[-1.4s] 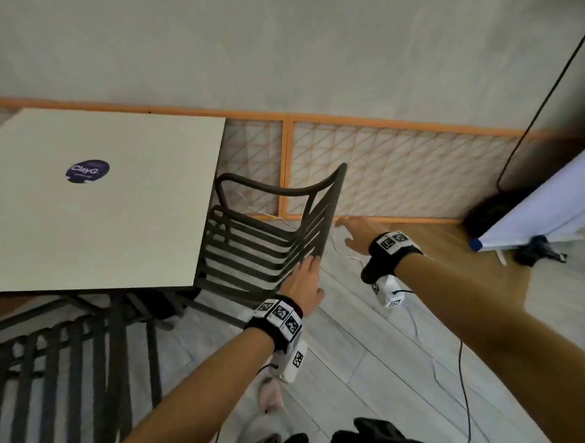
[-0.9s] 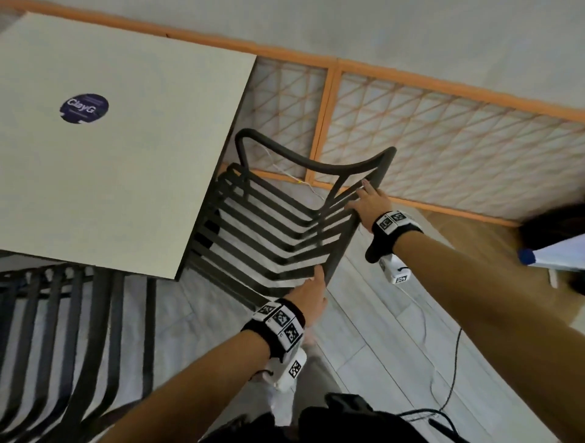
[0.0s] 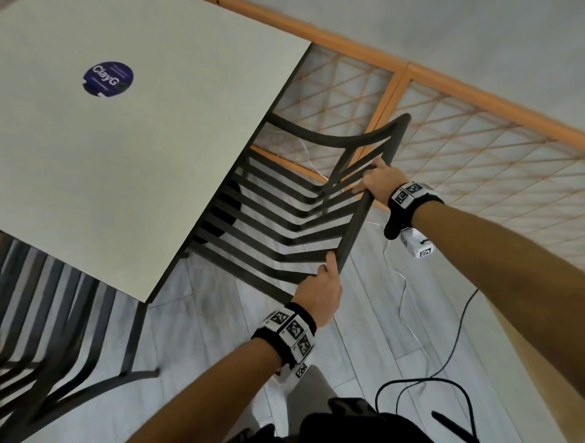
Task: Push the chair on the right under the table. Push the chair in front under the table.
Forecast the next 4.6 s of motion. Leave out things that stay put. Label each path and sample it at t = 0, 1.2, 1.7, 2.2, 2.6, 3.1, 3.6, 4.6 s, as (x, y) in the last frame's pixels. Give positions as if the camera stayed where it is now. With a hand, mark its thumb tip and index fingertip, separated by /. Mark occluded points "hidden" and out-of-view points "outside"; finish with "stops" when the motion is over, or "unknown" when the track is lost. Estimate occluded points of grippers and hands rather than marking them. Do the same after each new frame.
dark slatted armchair: (306, 215) outside stops
dark slatted armchair: (55, 338) (55, 338) (55, 338) outside outside outside outside outside
left hand: (339, 278)/(329, 246) (150, 427)/(164, 412) unknown
right hand: (371, 184)/(354, 189) (200, 243)/(193, 248) unknown

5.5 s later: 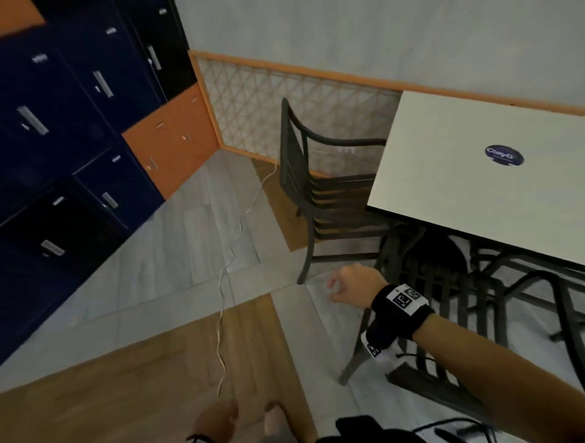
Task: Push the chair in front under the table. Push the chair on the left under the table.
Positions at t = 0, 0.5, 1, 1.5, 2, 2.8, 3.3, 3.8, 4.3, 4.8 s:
dark slatted armchair: (324, 187) (320, 173) (316, 157) (310, 140) (310, 125) (344, 121) (342, 128) (342, 140) (343, 141) (345, 136)

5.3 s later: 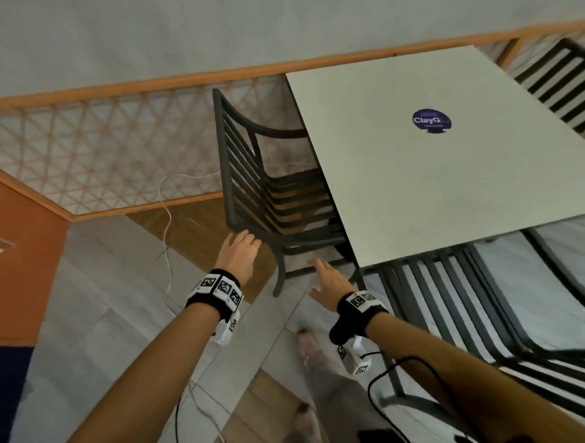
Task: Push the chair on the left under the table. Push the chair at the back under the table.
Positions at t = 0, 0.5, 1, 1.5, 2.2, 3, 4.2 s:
dark slatted armchair: (475, 320) (475, 320) (525, 361) (501, 357) (500, 363) (506, 367) (479, 309)
left hand: (249, 259)/(259, 237) (377, 324)/(373, 306) (446, 332)/(416, 321) (429, 342)/(408, 336) (438, 353)/(415, 336) (490, 410)/(478, 407) outside
right hand: (312, 291)/(311, 262) (450, 321)/(451, 298) (557, 300)/(559, 291) (579, 300)/(584, 289) outside outside outside

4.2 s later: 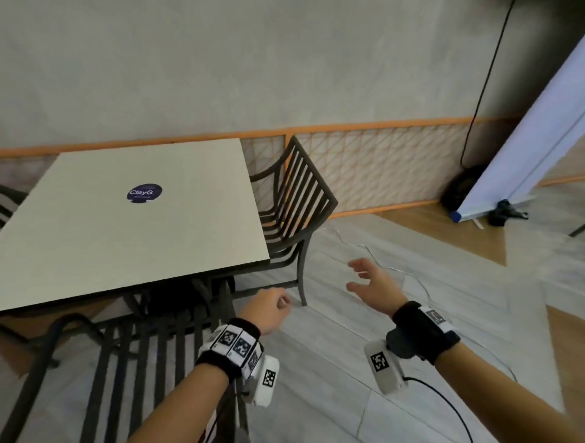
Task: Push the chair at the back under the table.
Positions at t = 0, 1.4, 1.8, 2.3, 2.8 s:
dark slatted armchair: (285, 215) (287, 196) stops
left hand: (289, 306)/(290, 305) (294, 240)/(296, 239) (294, 240)/(298, 237) (296, 242)/(298, 239) (299, 255)/(298, 238)
right hand: (347, 285)/(349, 266) (320, 191)/(319, 167) (321, 189)/(322, 167) (323, 191)/(324, 169) (328, 196)/(328, 178)

